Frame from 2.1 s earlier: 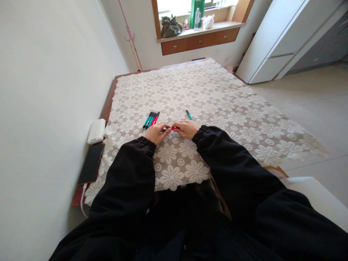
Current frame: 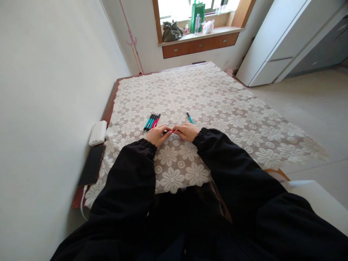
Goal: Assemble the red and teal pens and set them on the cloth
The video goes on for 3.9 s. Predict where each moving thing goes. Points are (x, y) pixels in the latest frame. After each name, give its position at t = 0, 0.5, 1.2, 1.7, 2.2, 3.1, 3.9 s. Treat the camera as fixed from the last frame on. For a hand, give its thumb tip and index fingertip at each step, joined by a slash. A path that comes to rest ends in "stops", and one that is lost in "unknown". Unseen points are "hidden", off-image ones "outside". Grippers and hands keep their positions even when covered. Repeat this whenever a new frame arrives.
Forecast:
left hand: (171, 132)/(171, 132) (172, 132)/(171, 132) (171, 133)/(171, 132) (171, 133)/(171, 132) (171, 133)/(171, 132) (167, 128)/(169, 127) (163, 128)/(164, 125)

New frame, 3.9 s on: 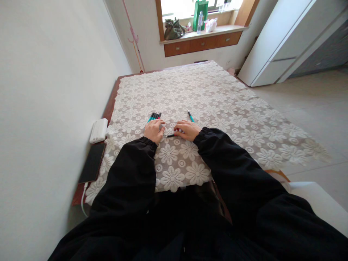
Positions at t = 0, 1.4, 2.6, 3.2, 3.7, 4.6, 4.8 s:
red pen with black grip: (159, 117) (162, 120) (171, 124) (172, 128) stops
left hand: (164, 127)/(165, 124) (158, 124)/(161, 120) (166, 124)/(166, 122) (168, 128)/(171, 128) (169, 129)/(172, 129) stops
right hand: (174, 133)/(174, 133) (175, 132)/(174, 133) (178, 125)/(176, 124) (177, 129)/(175, 128) stops

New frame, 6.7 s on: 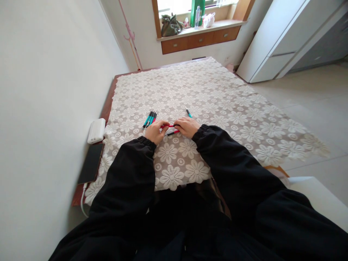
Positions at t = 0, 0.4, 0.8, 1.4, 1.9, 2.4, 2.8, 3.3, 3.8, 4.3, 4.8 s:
left hand: (168, 127)/(169, 125) (172, 133)/(172, 126) (170, 130)/(171, 125) (172, 131)/(171, 128) (168, 126)/(168, 125) stops

